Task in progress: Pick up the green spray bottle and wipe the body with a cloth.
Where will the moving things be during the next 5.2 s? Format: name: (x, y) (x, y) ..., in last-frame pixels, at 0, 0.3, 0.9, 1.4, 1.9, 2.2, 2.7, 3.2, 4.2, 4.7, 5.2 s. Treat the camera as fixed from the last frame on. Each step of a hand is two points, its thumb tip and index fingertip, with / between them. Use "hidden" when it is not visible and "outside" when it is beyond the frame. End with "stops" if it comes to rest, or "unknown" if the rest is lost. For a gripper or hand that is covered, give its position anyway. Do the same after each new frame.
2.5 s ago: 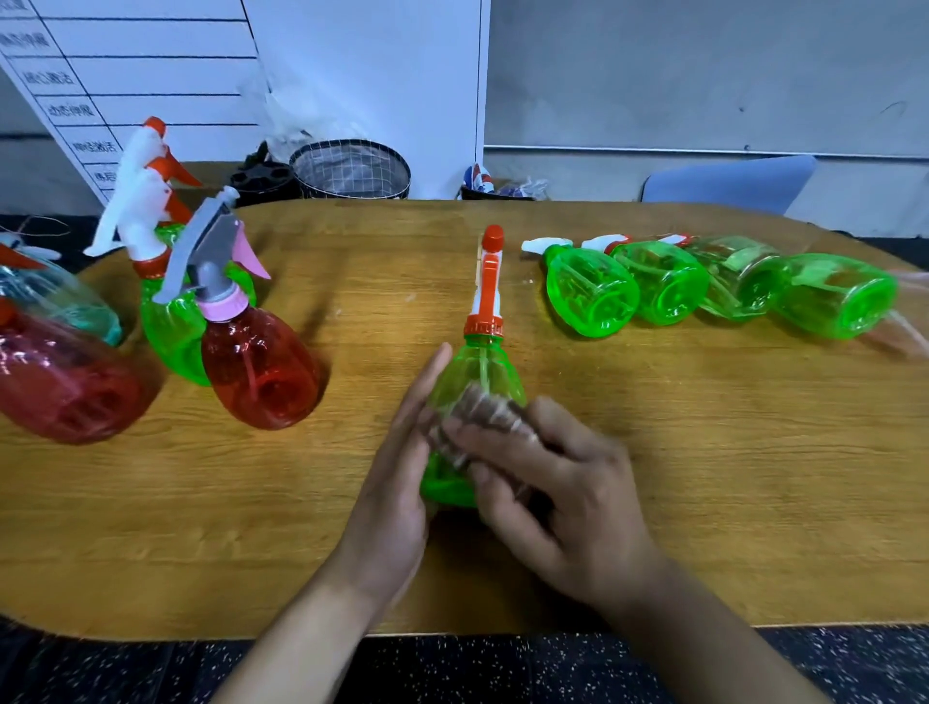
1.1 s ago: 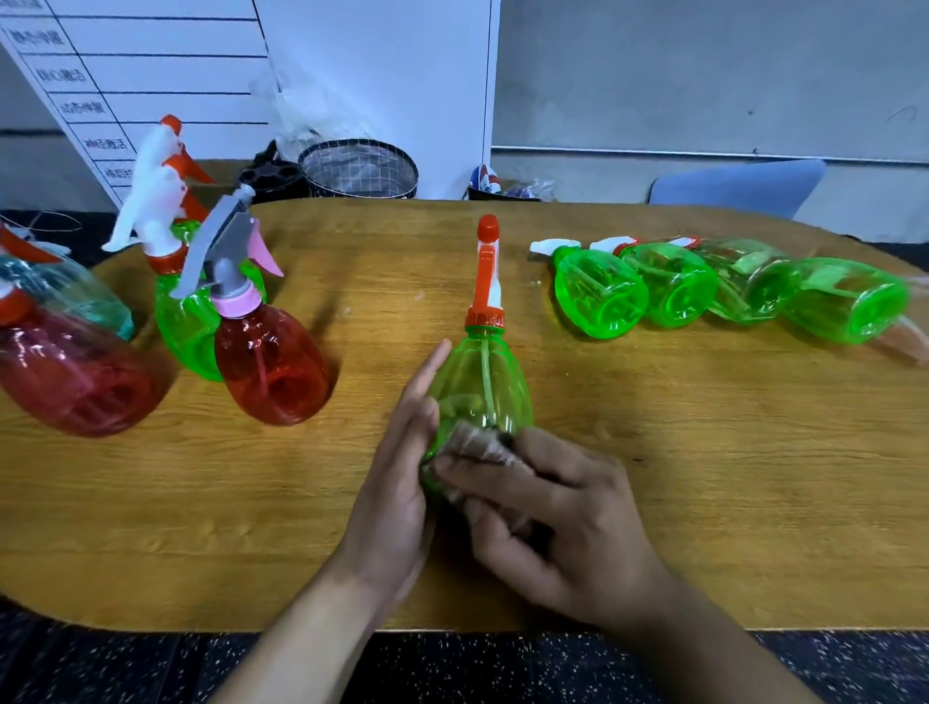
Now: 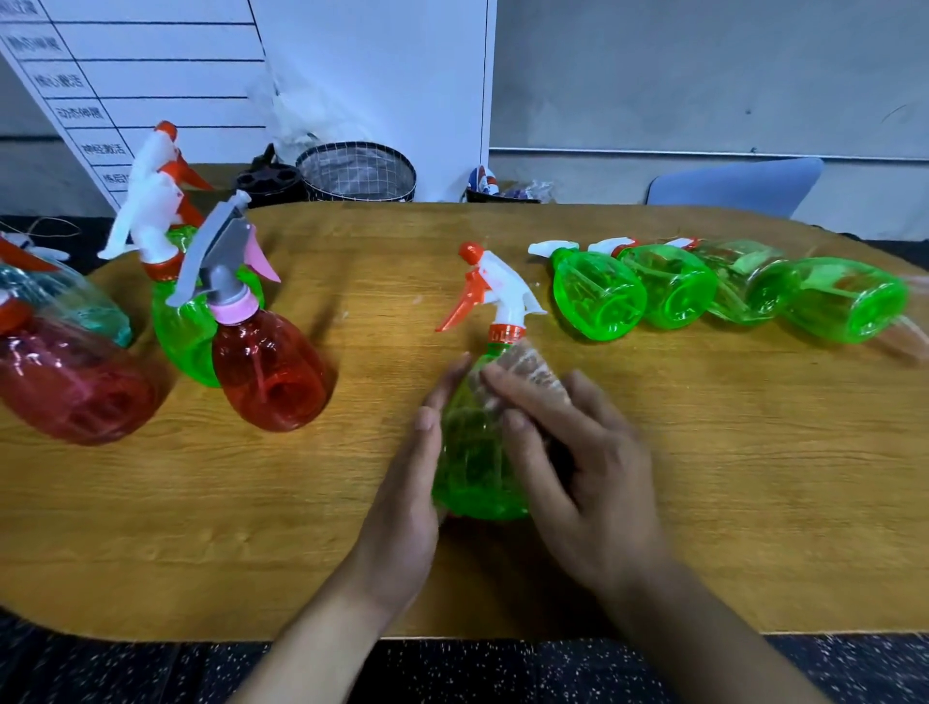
green spray bottle with orange trigger: (476, 414) (478, 385) (470, 379) (477, 404) (521, 425) (527, 429) (540, 435) (539, 433) (545, 433) (548, 435) (528, 418)
brown checked cloth: (525, 377) (496, 433) (487, 442) (539, 391) (581, 352) (596, 347) (606, 327) (595, 334) (629, 333) (663, 332) (641, 367)
left hand: (442, 409)/(472, 360) (411, 394)/(460, 355) (448, 397)/(444, 349) (522, 449)/(455, 353) (551, 506)/(508, 377) (558, 515)/(517, 384) (579, 534)/(533, 388) (571, 538)/(531, 389) (569, 541)/(538, 397) (571, 544)/(542, 398) (557, 524)/(522, 386)
right hand: (519, 415)/(499, 370) (495, 470)/(468, 434) (483, 475)/(469, 435) (534, 395)/(531, 355) (569, 360)/(566, 323) (584, 350)/(584, 317) (590, 327)/(597, 288) (584, 340)/(590, 303) (619, 294)/(614, 268) (652, 287)/(646, 265) (616, 333)/(605, 328)

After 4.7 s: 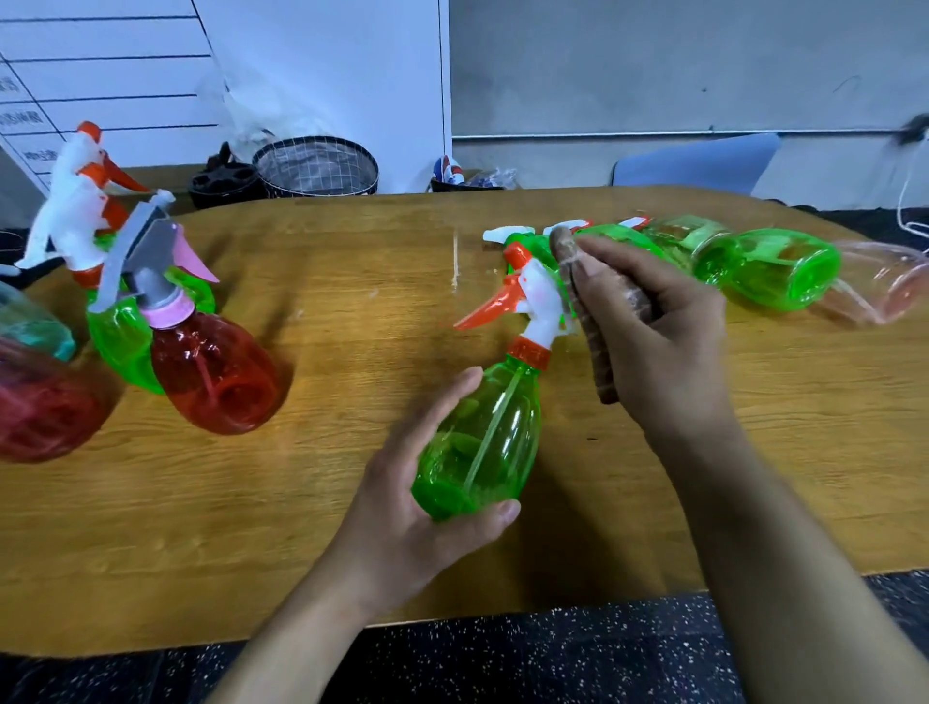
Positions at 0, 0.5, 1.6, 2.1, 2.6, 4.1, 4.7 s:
green spray bottle with orange trigger: (491, 417) (471, 402) (444, 385) (439, 382) (440, 392) (479, 406) (474, 405)
brown checked cloth: (597, 308) (583, 344) (520, 426) (509, 397) (492, 367) (593, 326) (555, 333)
left hand: (516, 521)/(484, 380) (503, 502)/(465, 370) (433, 426)/(413, 349) (440, 422)/(404, 340) (448, 435)/(427, 348) (507, 495)/(471, 373) (505, 496)/(467, 371)
right hand: (583, 264)/(577, 243) (556, 312)/(548, 308) (519, 404)/(499, 381) (502, 367)/(494, 345) (486, 382)/(487, 338) (569, 314)/(577, 286) (533, 335)/(539, 307)

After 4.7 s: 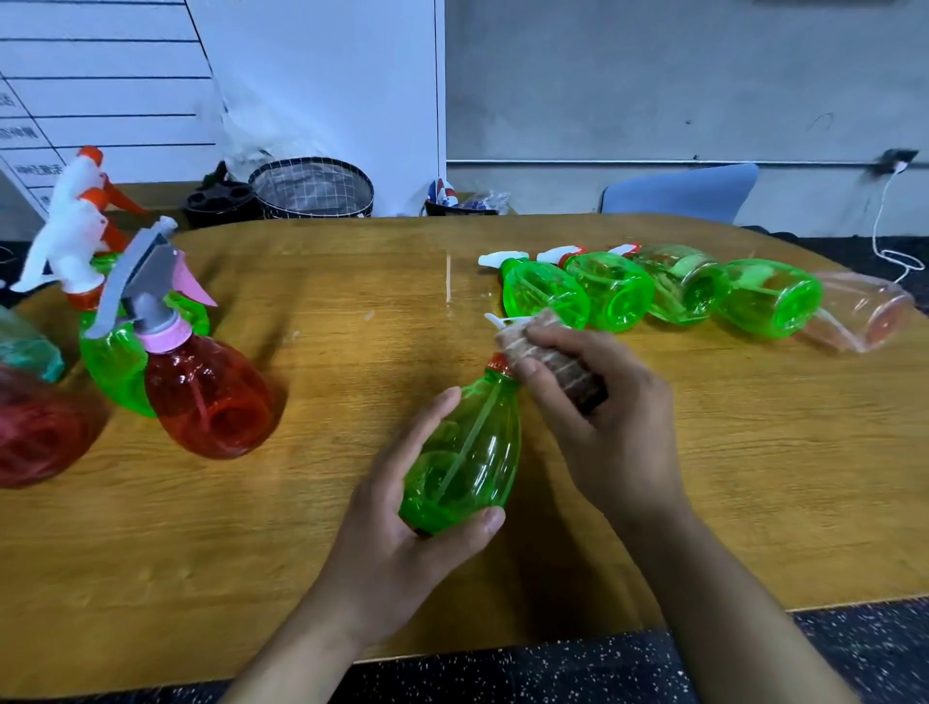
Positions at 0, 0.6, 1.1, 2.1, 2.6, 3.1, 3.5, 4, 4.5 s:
green spray bottle with orange trigger: (472, 433) (469, 433) (465, 427) (474, 433) (491, 446) (491, 445) (479, 435) (435, 412) (416, 395)
brown checked cloth: (552, 361) (547, 365) (571, 383) (616, 371) (619, 373) (639, 361) (576, 371) (502, 412) (488, 395)
left hand: (502, 526)/(465, 399) (505, 523)/(463, 395) (497, 521)/(454, 395) (501, 531)/(463, 400) (511, 548)/(474, 411) (510, 545)/(478, 411) (514, 541)/(458, 394) (508, 559)/(407, 367) (465, 453)/(371, 339)
right hand: (530, 363)/(536, 335) (529, 367)/(535, 340) (548, 382)/(556, 371) (595, 348)/(607, 345) (625, 320)/(606, 308) (654, 309)/(631, 295) (587, 330)/(563, 305) (507, 371)/(483, 354) (493, 415)/(491, 387)

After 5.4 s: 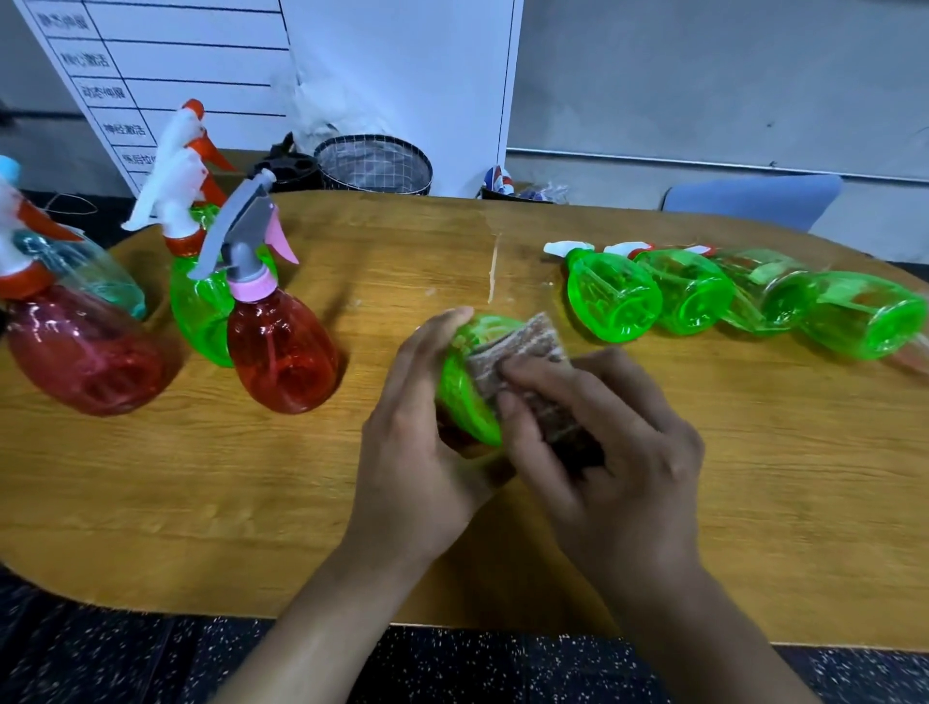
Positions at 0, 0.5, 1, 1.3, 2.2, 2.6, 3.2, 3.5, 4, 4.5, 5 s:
green spray bottle with orange trigger: (470, 376) (477, 378) (471, 377) (481, 381) (444, 355) (415, 319) (404, 292) stops
green spray bottle with green trigger: (611, 293) (611, 293) (611, 293) (611, 293) (611, 293) (611, 293) (611, 293) (611, 293) (610, 291) (514, 349) (529, 381)
brown checked cloth: (530, 372) (552, 372) (537, 384) (563, 382) (524, 413) (520, 410) (609, 389) (731, 385) (745, 371) (580, 410) (583, 410)
left hand: (523, 427)/(463, 318) (524, 438)/(458, 315) (522, 436)/(457, 316) (514, 444)/(453, 321) (475, 438)/(411, 323) (435, 389)/(373, 293) (487, 351)/(385, 271) (664, 352)/(565, 263) (661, 330)/(620, 269) (559, 422)/(477, 342) (540, 479)/(490, 363)
right hand: (518, 392)/(519, 368) (542, 388)/(542, 364) (533, 399)/(527, 381) (556, 384)/(554, 366) (517, 397)/(511, 388) (515, 390)/(512, 377) (600, 358)/(597, 345) (728, 348)/(724, 334) (753, 331)/(748, 317) (595, 376)/(577, 387) (607, 378)/(578, 375)

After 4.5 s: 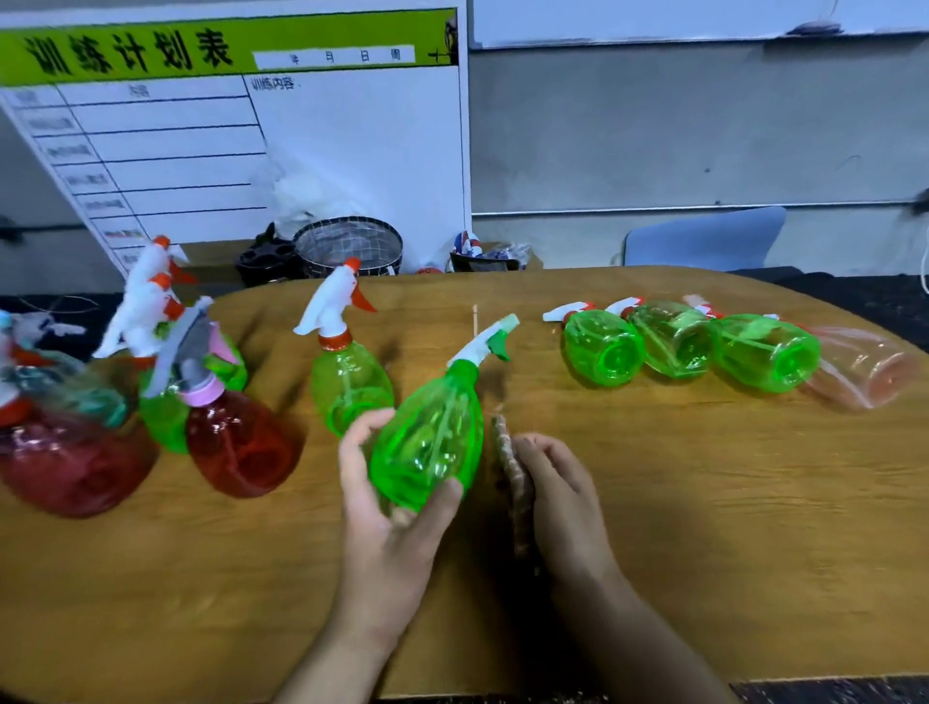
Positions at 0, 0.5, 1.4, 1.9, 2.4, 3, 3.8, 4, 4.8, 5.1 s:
green spray bottle with green trigger: (436, 427) (455, 453) (431, 449) (438, 461) (446, 474) (449, 452) (451, 489) (439, 459) (447, 469) (457, 486)
brown checked cloth: (511, 472) (505, 474) (412, 502) (428, 461) (497, 450) (424, 505) (491, 430) (434, 481) (475, 440) (467, 432)
left hand: (470, 491)/(402, 424) (456, 545)/(418, 439) (382, 485)/(406, 430) unknown
right hand: (521, 439)/(507, 450) (521, 443)/(499, 442) (415, 528)/(393, 512) (425, 491)/(410, 463) (514, 427)/(501, 396) (429, 525)/(410, 489) (498, 437)/(483, 407) (435, 513)/(419, 478) (498, 452)/(483, 409) (490, 439)/(475, 401)

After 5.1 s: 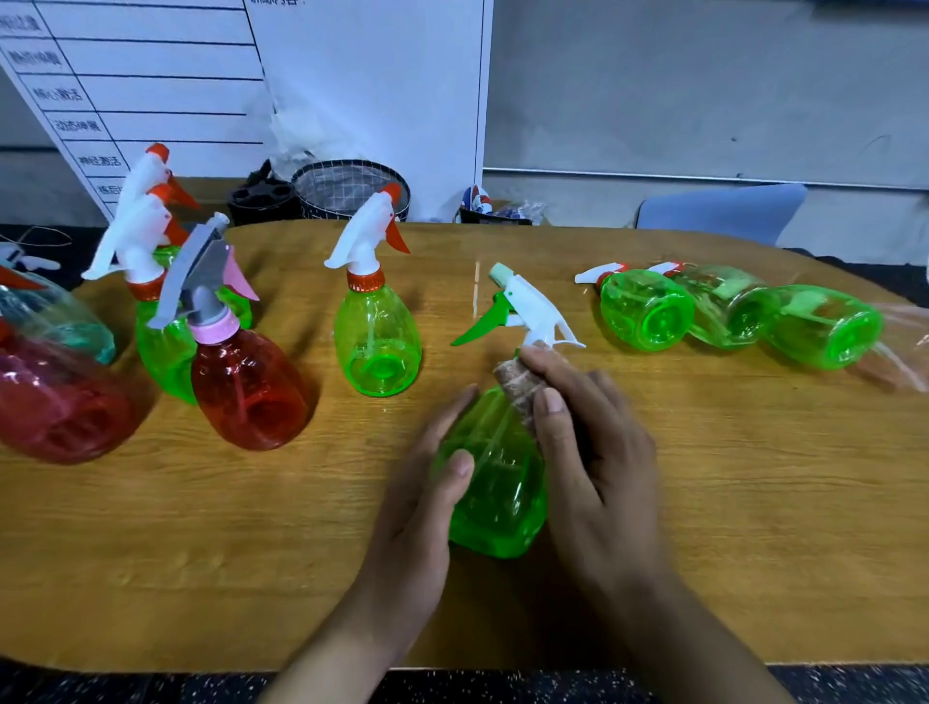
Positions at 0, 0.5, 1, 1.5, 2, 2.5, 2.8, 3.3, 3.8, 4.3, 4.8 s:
green spray bottle with green trigger: (498, 447) (476, 436) (473, 419) (480, 424) (473, 425) (498, 442) (485, 450) (500, 455) (481, 445) (473, 419) (493, 445)
brown checked cloth: (523, 388) (517, 425) (463, 504) (484, 483) (550, 440) (565, 416) (526, 407) (530, 405) (535, 424) (466, 510) (550, 454)
left hand: (471, 454)/(475, 390) (455, 450)/(473, 389) (442, 442)/(463, 377) (448, 445)/(459, 385) (490, 467)/(446, 372) (460, 454)/(475, 387) (462, 453)/(481, 394) (466, 456)/(485, 392) (456, 448)/(478, 389) (442, 435)/(461, 374) (510, 477)/(474, 382)
right hand: (551, 396)/(532, 354) (529, 461)/(512, 406) (458, 532)/(434, 489) (482, 516)/(462, 470) (578, 410)/(558, 389) (594, 420)/(572, 372) (536, 436)/(511, 390) (553, 406)/(536, 360) (529, 447)/(514, 398) (445, 545)/(427, 503) (569, 430)/(546, 415)

